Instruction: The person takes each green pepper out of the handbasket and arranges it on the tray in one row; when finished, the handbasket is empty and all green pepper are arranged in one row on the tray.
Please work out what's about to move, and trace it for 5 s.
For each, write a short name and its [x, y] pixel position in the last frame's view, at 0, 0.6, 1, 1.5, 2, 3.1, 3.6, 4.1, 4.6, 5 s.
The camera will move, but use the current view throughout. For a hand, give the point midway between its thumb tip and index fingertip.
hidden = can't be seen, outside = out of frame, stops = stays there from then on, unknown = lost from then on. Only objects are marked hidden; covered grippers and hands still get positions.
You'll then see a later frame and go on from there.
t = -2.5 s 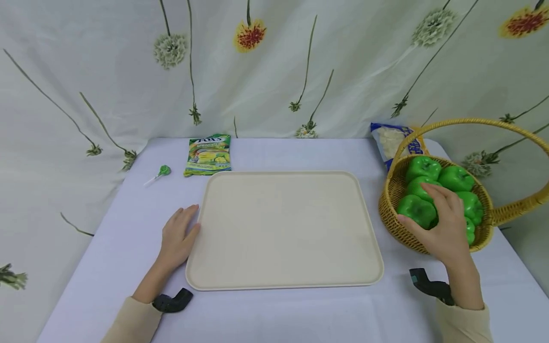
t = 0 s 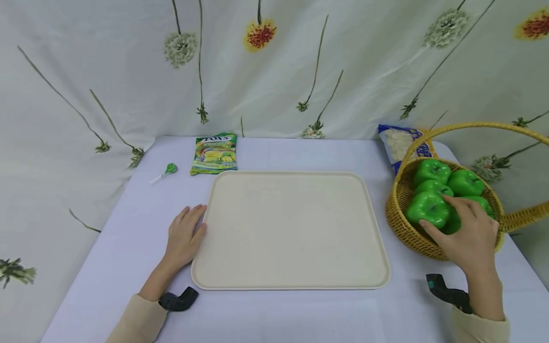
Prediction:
green bell pepper: [427, 211] [410, 195] [326, 192] [254, 189] [220, 193] [212, 200] stops
right hand: [420, 209] [401, 194] [316, 190] [242, 185] [208, 189] [200, 196] [234, 191] [306, 197] [392, 208] [452, 210]

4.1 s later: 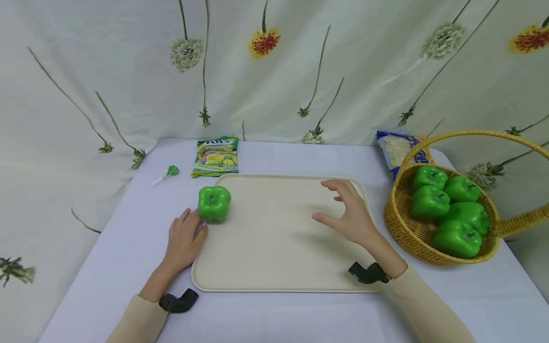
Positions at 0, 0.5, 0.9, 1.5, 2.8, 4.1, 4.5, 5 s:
green bell pepper: [456, 239] [456, 239] [456, 239] [458, 238] [463, 228] [309, 196] [272, 194] [250, 199]
right hand: [307, 199] [391, 211] [449, 214] [449, 224] [452, 220] [293, 193] [255, 192] [233, 196]

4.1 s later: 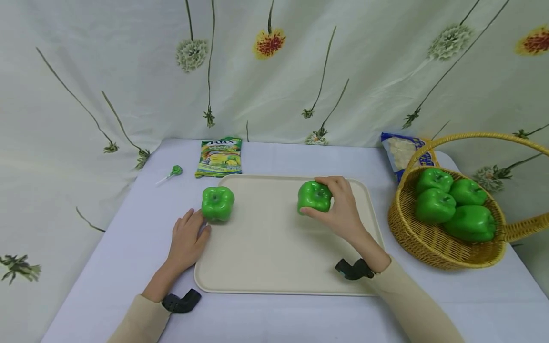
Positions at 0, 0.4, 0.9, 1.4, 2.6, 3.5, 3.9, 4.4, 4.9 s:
green bell pepper: [314, 197] [276, 195] [254, 200] [250, 201] stops
right hand: [297, 195] [259, 193] [237, 196] [233, 199] [232, 201] [269, 197] [329, 197] [424, 185] [440, 187]

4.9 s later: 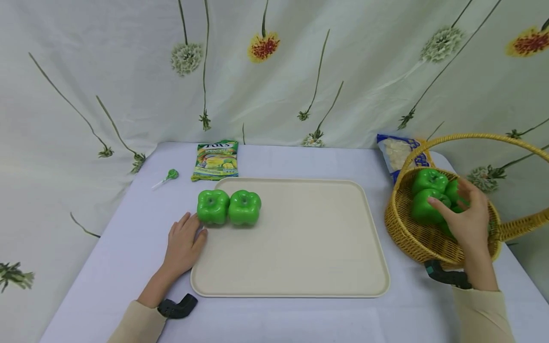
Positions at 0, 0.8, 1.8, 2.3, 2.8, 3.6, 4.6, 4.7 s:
green bell pepper: [429, 207] [429, 207] [431, 206] [432, 203] [435, 200] [409, 192] [289, 201] [284, 202]
right hand: [435, 187] [430, 192] [423, 199] [425, 197] [429, 193] [397, 188] [275, 198] [270, 199]

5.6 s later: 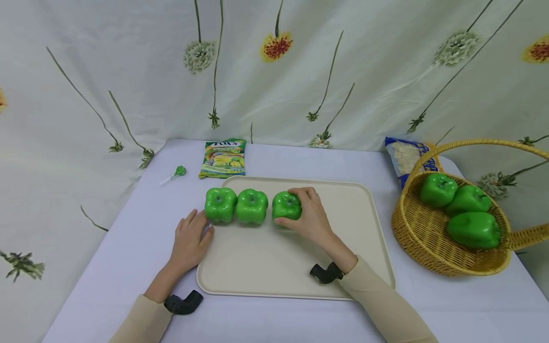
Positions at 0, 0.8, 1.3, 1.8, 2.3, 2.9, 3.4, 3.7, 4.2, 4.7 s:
green bell pepper: [474, 231] [474, 231] [474, 231] [474, 231] [474, 231] [474, 231] [474, 231] [487, 234] [484, 232] [481, 232]
right hand: [271, 205] [268, 205] [272, 201] [321, 200] [419, 202] [479, 214] [472, 213] [467, 214] [462, 218] [466, 222]

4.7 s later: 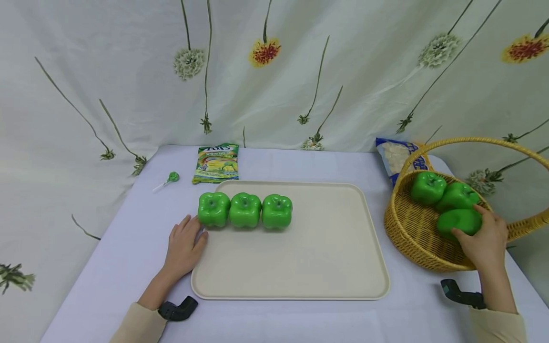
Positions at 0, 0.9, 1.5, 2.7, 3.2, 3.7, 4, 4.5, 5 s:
green bell pepper: [459, 224] [454, 224] [466, 216] [376, 195] [323, 204] [306, 211] stops
right hand: [456, 218] [449, 219] [461, 209] [362, 192] [308, 202] [291, 211] stops

